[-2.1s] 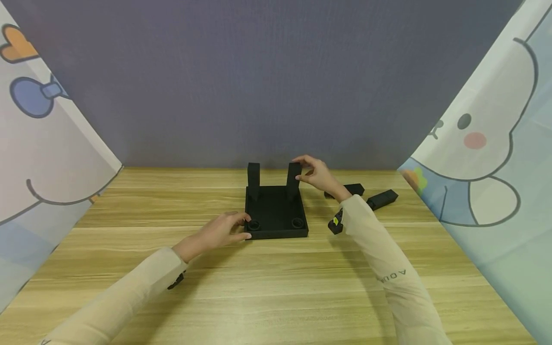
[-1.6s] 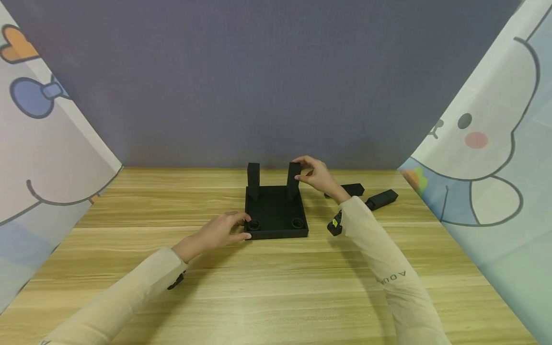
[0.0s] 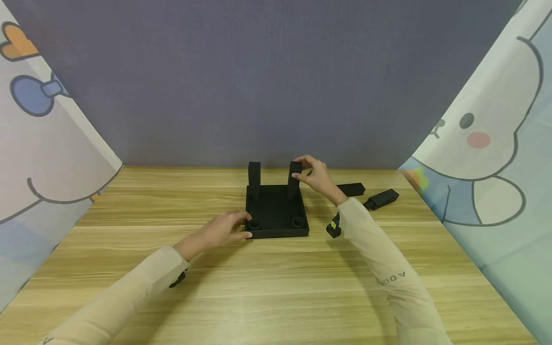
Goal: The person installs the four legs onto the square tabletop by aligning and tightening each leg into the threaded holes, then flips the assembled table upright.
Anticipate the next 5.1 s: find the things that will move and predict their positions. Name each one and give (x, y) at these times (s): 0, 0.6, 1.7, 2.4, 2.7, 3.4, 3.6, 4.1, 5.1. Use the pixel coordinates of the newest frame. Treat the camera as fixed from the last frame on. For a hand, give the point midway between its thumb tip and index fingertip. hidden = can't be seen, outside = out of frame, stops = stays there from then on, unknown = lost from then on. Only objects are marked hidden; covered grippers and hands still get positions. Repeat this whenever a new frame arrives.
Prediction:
right hand: (293, 168) (306, 172) (340, 184) (351, 185) (354, 186) stops

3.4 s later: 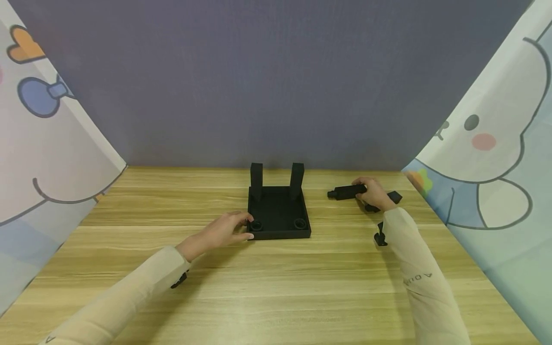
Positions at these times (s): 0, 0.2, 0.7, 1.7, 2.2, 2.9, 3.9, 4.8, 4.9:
black square table leg: (348, 193) (348, 193) (347, 193) (349, 191) (349, 189) (346, 185) (340, 184) (326, 187) (324, 187)
right hand: (358, 190) (358, 191) (357, 192) (360, 189) (361, 184) (354, 178) (343, 174) (330, 176) (326, 176)

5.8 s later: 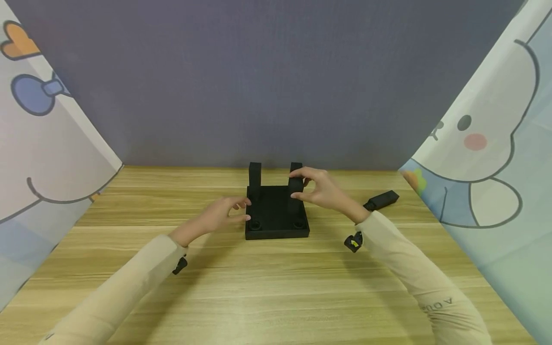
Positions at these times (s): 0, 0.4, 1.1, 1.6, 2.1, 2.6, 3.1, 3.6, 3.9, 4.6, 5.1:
black square table leg: (294, 196) (283, 200) (266, 203) (261, 207) (258, 209) stops
left hand: (248, 214) (247, 190) (251, 163) (254, 165) stops
right hand: (289, 188) (276, 193) (259, 195) (254, 197) (252, 203) (250, 201) (253, 202) stops

